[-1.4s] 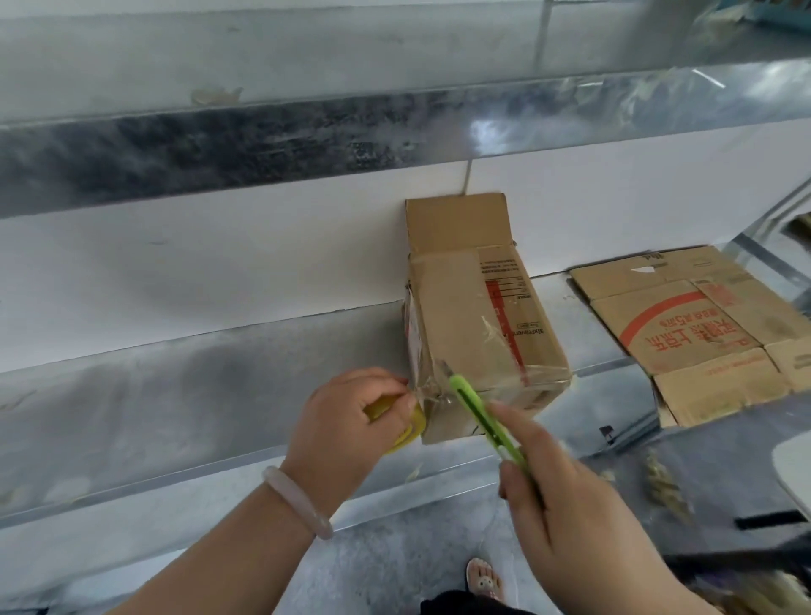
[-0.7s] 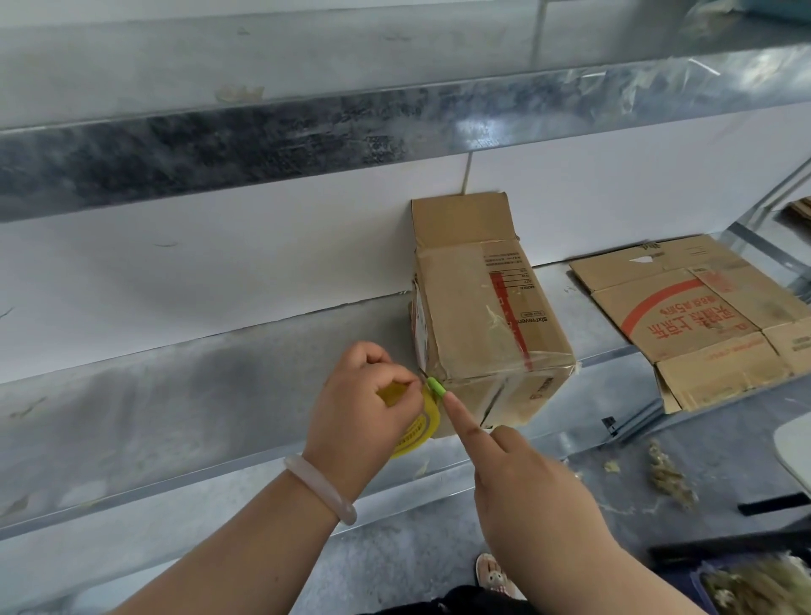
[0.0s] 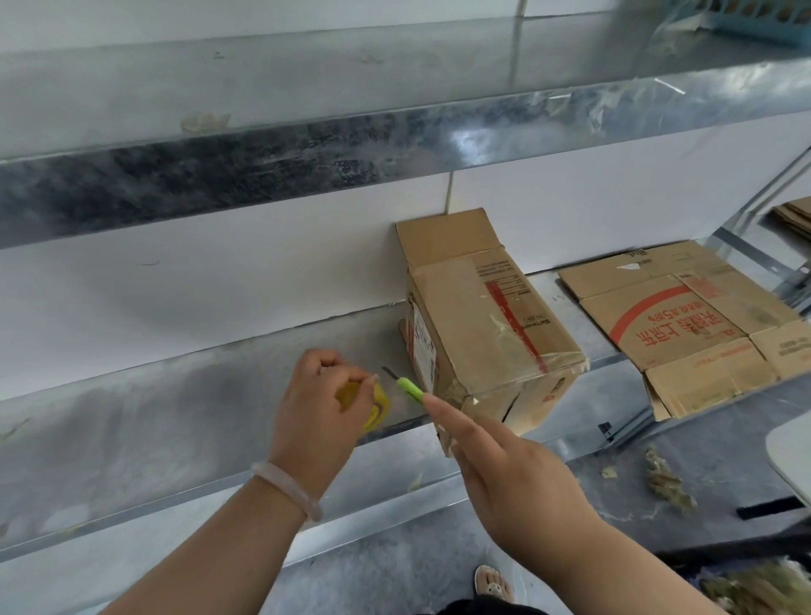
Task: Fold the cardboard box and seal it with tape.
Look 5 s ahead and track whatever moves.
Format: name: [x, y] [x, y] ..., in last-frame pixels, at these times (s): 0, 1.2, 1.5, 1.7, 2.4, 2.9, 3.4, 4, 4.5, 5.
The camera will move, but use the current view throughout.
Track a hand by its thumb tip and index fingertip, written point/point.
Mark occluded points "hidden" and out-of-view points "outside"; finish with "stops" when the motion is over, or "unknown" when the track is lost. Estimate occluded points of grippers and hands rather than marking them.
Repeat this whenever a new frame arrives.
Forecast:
small cardboard box with shipping label: [484, 327] [508, 315] [496, 316] [499, 318] [495, 317] [492, 321] [546, 335] [512, 320] [482, 307] [480, 300]
yellow tape roll: [364, 403] [345, 396] [345, 396] [345, 396] [345, 396] [345, 396] [345, 396] [345, 396] [345, 396] [329, 395]
green utility knife: [411, 389] [699, 332] stops
left hand: [368, 379]/[368, 382] [499, 352]/[437, 327] [491, 355]/[425, 324] [471, 362]/[430, 329] [495, 375]/[496, 350] [487, 402]/[479, 345] [484, 369]/[464, 333] [429, 398]/[444, 387] [439, 379]/[449, 359] [342, 449]/[340, 429]
right hand: [459, 460]/[425, 395] [568, 335]/[552, 301] [521, 348]/[529, 307] [554, 339]/[546, 302] [542, 360]/[526, 339] [564, 357]/[548, 313] [663, 352]/[595, 336] [640, 344]/[612, 296] [541, 353]/[536, 303] [536, 375]/[521, 303]

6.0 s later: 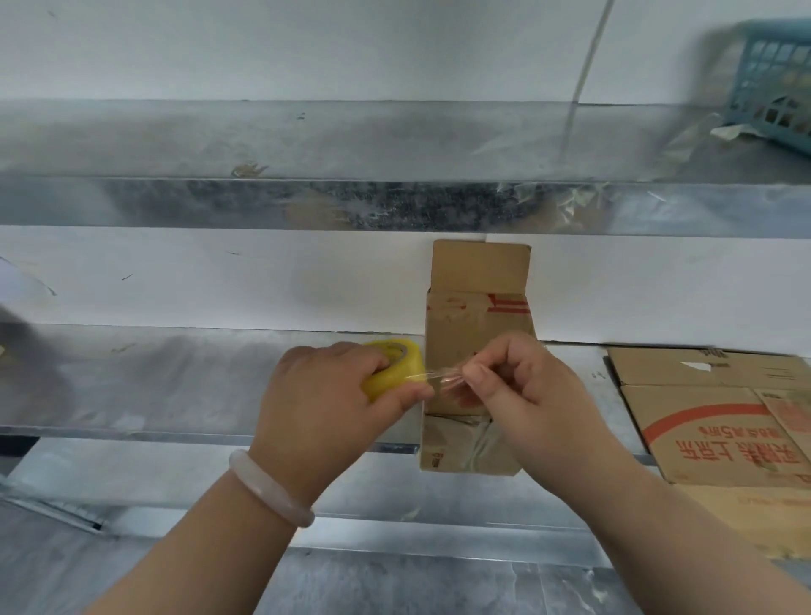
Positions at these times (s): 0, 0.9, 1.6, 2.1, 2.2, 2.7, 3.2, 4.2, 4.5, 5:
yellow tape roll: [390, 368] [405, 407] [395, 405] [402, 406] [402, 405] [399, 401] [398, 398] [396, 394] [395, 394] [379, 390]
left hand: [431, 379]/[393, 383] [405, 392]/[378, 410] [417, 412]/[382, 402] [423, 413]/[387, 406] [423, 413]/[387, 406] [421, 403]/[388, 399] [420, 401]/[389, 399] [420, 398]/[387, 398] [420, 395]/[385, 399] [405, 404]/[405, 382]
right hand: [464, 369]/[464, 376] [562, 379]/[572, 391] [575, 405]/[580, 414] [555, 418]/[561, 430] [546, 411]/[551, 426] [559, 386]/[546, 363] [485, 414]/[483, 394] [463, 397]/[475, 390] [478, 397]/[471, 372] [444, 399]/[440, 373]

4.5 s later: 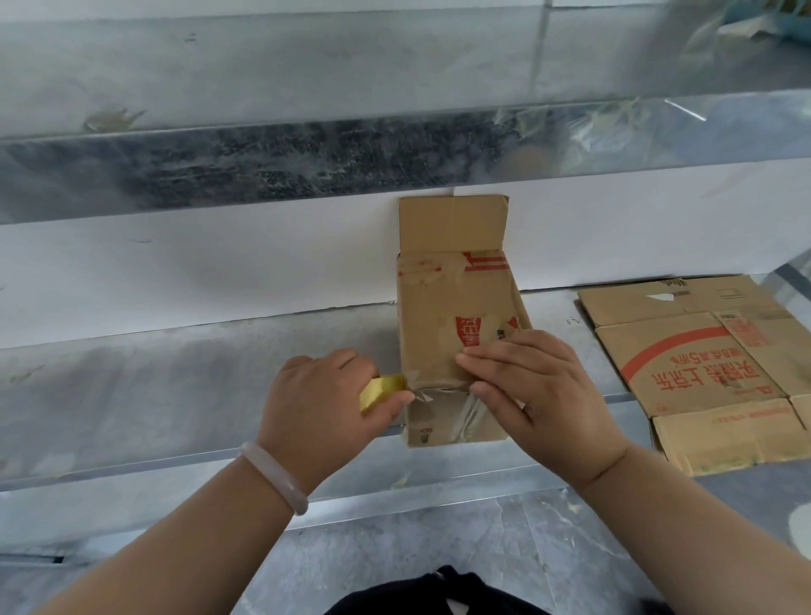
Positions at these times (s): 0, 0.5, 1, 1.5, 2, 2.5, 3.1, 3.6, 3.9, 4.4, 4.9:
yellow tape roll: [380, 392] [363, 393] [367, 398] [377, 399] [373, 404] [357, 408] [359, 413] [362, 424] [359, 421] [330, 368] [298, 376]
green utility knife: [546, 363] [546, 363] [546, 363] [546, 363] [601, 361] [395, 444] [390, 405] [386, 396] [383, 394] [368, 399] [561, 358]
left hand: [408, 385]/[367, 393] [393, 400]/[386, 370] [392, 398]/[393, 383] [393, 390]/[393, 397] [390, 394]/[392, 397] [375, 391]/[379, 394] [382, 390]/[378, 395] [380, 386]/[377, 391] [375, 384]/[374, 388] [340, 351]/[338, 354] [335, 396]/[334, 400]
right hand: [473, 376]/[460, 348] [435, 384]/[426, 355] [436, 383]/[427, 357] [548, 367]/[550, 350] [600, 397]/[584, 391] [414, 487]/[398, 431] [403, 531]/[410, 426] [410, 538]/[409, 418] [417, 529]/[409, 411] [414, 476]/[396, 403] [580, 381]/[565, 351]

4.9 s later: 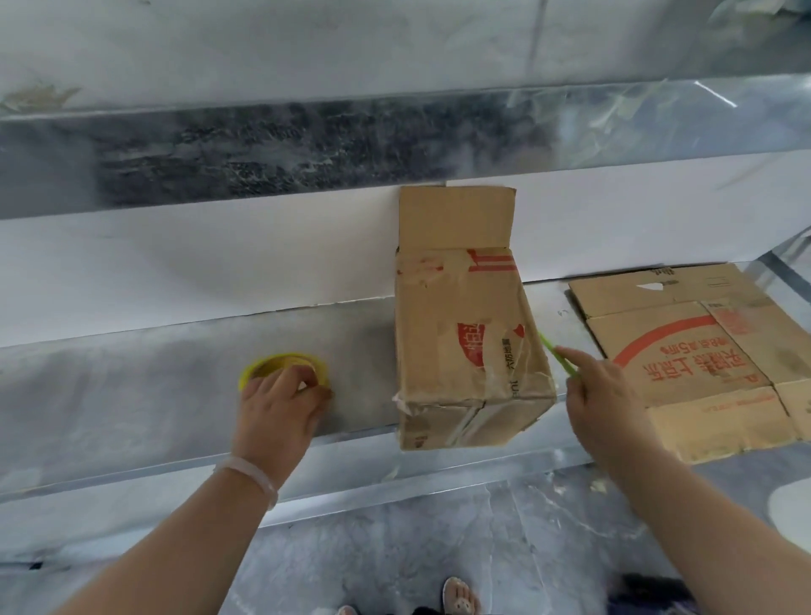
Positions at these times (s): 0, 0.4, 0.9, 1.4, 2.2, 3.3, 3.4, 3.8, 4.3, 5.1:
small cardboard box with shipping label: [466, 322] [466, 322] [477, 321] [477, 319] [471, 316] [481, 358] [501, 373] [476, 334] [417, 321] [427, 346]
yellow tape roll: [283, 378] [284, 395] stops
green utility knife: [560, 358] [603, 398] stops
left hand: [323, 398]/[322, 401] [350, 396]/[346, 354] [476, 363]/[441, 334] [468, 386]/[442, 326] [491, 379]/[476, 366] [420, 405]/[421, 357] [405, 410]/[397, 367] [389, 402]/[366, 346] [343, 373]/[311, 326] [355, 331]/[341, 281]
right hand: [575, 376]/[559, 345] [571, 366]/[570, 327] [484, 377]/[522, 342] [536, 377]/[550, 314] [500, 373]/[500, 357] [558, 452]/[577, 354] [597, 433]/[618, 353] [557, 307]/[569, 241] [501, 280]/[504, 225] [489, 274]/[487, 263]

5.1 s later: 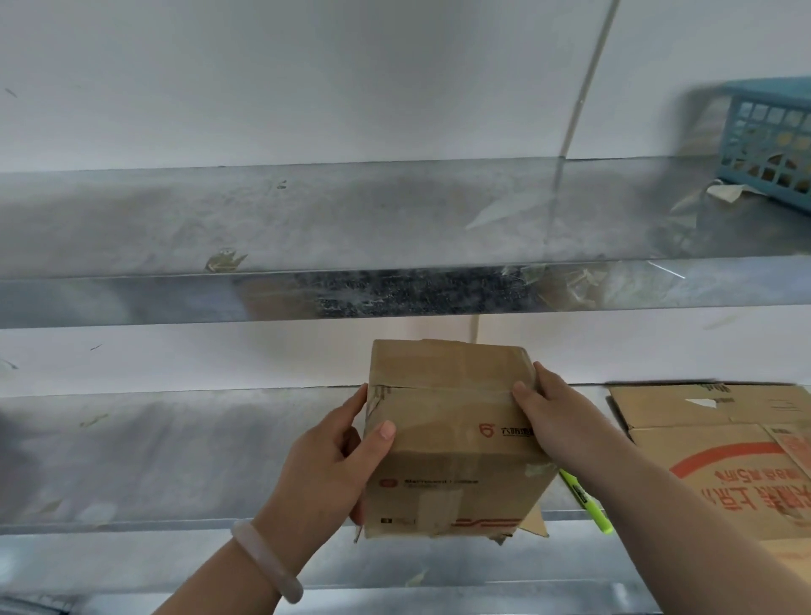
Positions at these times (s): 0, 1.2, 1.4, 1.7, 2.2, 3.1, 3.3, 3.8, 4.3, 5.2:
small cardboard box with shipping label: [454, 437] [468, 450] [464, 449] [468, 450] [468, 453] [471, 444] [468, 443] [492, 491] [466, 446] [486, 466]
left hand: [390, 417]/[384, 373] [467, 407]/[462, 360] [450, 399]/[426, 351] [446, 414]/[430, 357] [458, 462]/[435, 367] [418, 415]/[396, 381] [417, 407]/[390, 377] [442, 505]/[411, 426] [411, 527]/[379, 428] [428, 484]/[409, 452]
right hand: [514, 377]/[515, 366] [476, 412]/[478, 359] [477, 406]/[505, 355] [497, 420]/[505, 360] [512, 481]/[502, 367] [529, 407]/[546, 370] [528, 403]/[541, 384] [607, 423]/[567, 411] [560, 500]/[566, 418] [585, 498]/[585, 458]

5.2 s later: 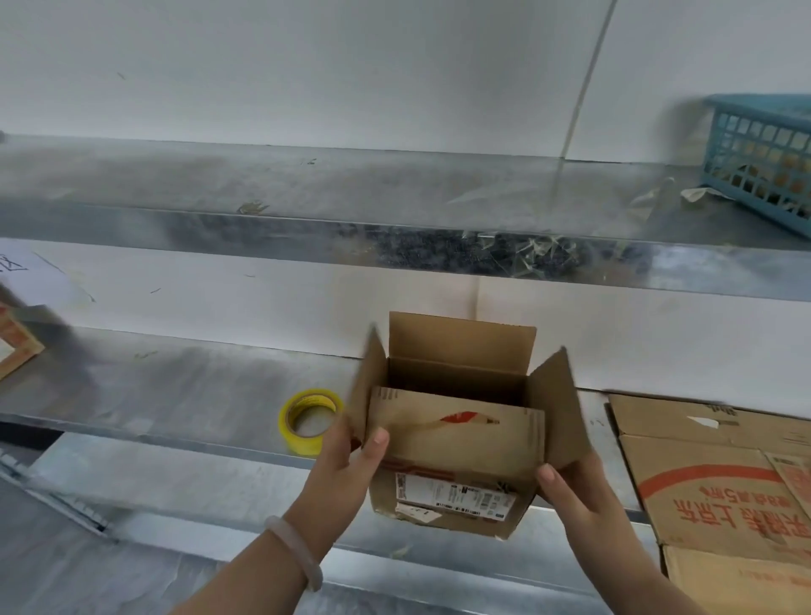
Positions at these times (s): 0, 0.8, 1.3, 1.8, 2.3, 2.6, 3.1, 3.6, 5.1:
small cardboard box with shipping label: [459, 429] [95, 406] outside outside outside outside hidden hidden hidden
cardboard box with red arc print: [722, 501] [722, 501] [722, 501] [722, 501] [722, 501] [722, 501] [722, 501] [722, 501] [561, 467]
left hand: [394, 419]/[386, 395] outside outside outside outside [38, 379]/[72, 335] [447, 520]/[482, 463] [661, 491]/[664, 454] [490, 470]/[463, 423]
right hand: [531, 455]/[541, 425] [137, 378]/[120, 374] [6, 299]/[57, 318] [6, 329]/[52, 332] outside [61, 392]/[136, 348] [543, 605]/[619, 566] [784, 578]/outside [700, 506]/[716, 500]

